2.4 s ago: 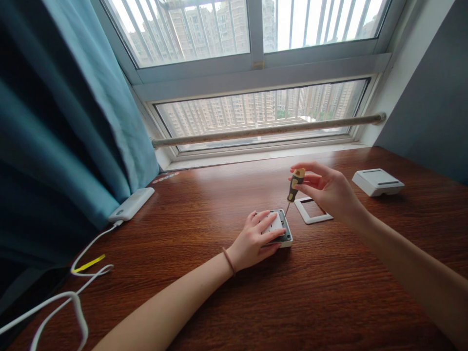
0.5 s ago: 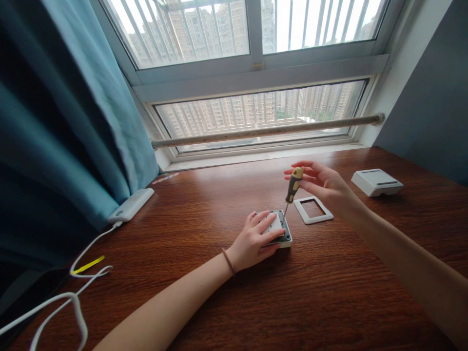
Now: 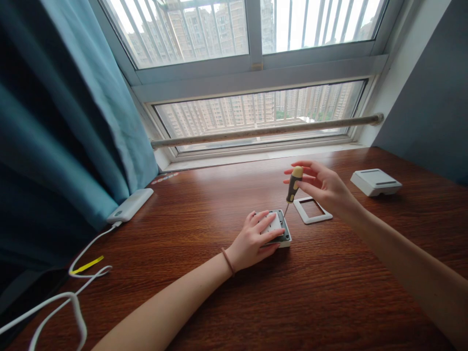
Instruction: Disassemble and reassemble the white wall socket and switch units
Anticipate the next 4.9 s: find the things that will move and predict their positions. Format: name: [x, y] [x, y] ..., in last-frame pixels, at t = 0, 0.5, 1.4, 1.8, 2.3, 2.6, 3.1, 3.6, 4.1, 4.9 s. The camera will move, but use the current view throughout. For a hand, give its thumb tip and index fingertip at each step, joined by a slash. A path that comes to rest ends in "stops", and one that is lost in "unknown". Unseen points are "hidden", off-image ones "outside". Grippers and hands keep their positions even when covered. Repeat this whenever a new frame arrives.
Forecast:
yellow and black screwdriver: [291, 193] [289, 194] [289, 196] [292, 194] [293, 194] [294, 195] [291, 193] [312, 219] [310, 223] [292, 214]
right hand: [294, 182]/[293, 168] [295, 187]/[287, 169] [292, 189]/[287, 171] [295, 182]/[293, 169] [295, 184]/[295, 169] [292, 185]/[292, 170] [292, 182]/[291, 170] [283, 211]/[289, 217] [285, 218]/[284, 222] [283, 222]/[283, 222]

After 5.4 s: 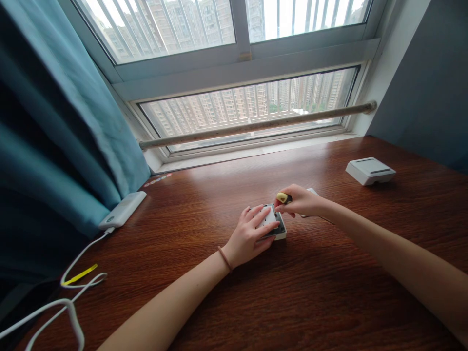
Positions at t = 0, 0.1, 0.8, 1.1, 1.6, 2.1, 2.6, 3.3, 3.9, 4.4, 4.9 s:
yellow and black screwdriver: [298, 210] [306, 203] [307, 207] [296, 226] [297, 221] [296, 223] [294, 224] [294, 224] [294, 224] [295, 224] [284, 220]
small metal screw: [276, 213] [279, 207] [279, 206] [265, 220] [222, 192] hidden hidden hidden hidden hidden hidden
right hand: [277, 211]/[280, 212] [281, 203]/[283, 205] [278, 202]/[284, 204] [265, 215]/[271, 216] [268, 202]/[271, 204] [265, 202]/[270, 205] [264, 203]/[270, 208] [266, 204]/[269, 208] [266, 205]/[269, 209] [266, 204]/[269, 209] [276, 184]/[278, 206]

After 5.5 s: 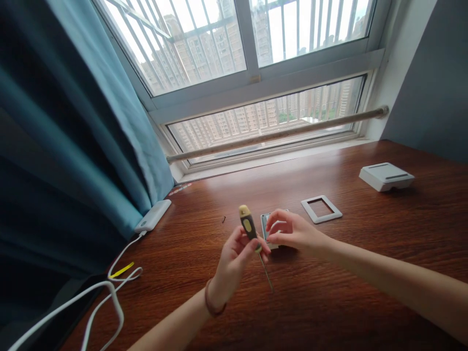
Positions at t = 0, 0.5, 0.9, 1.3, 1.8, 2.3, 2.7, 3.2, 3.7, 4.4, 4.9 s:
yellow and black screwdriver: [254, 240] [234, 209] [237, 210] [237, 210] [246, 212] [250, 209] [252, 205] [251, 208] [254, 196] [256, 201] [251, 199]
left hand: [258, 240]/[260, 238] [244, 203]/[241, 206] [244, 206]/[243, 211] [244, 207]/[243, 208] [258, 214]/[251, 210] [258, 215]/[258, 208] [256, 213]/[258, 200] [261, 211]/[260, 209] [261, 203]/[257, 195] [262, 210]/[259, 201] [260, 205]/[253, 199]
right hand: [267, 241]/[268, 230] [283, 248]/[267, 212] unknown

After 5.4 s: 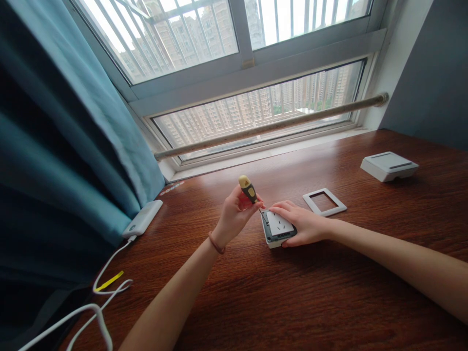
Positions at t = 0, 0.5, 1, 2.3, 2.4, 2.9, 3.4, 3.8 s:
yellow and black screwdriver: [253, 199] [253, 199] [259, 201] [261, 199] [263, 200] [256, 201] [256, 198] [263, 207]
left hand: [264, 205]/[255, 198] [264, 206]/[256, 198] [266, 212]/[263, 201] [266, 208]/[270, 194] [267, 209]/[272, 195] [270, 209]/[262, 200] [258, 199]/[267, 197] [276, 215]/[269, 208]

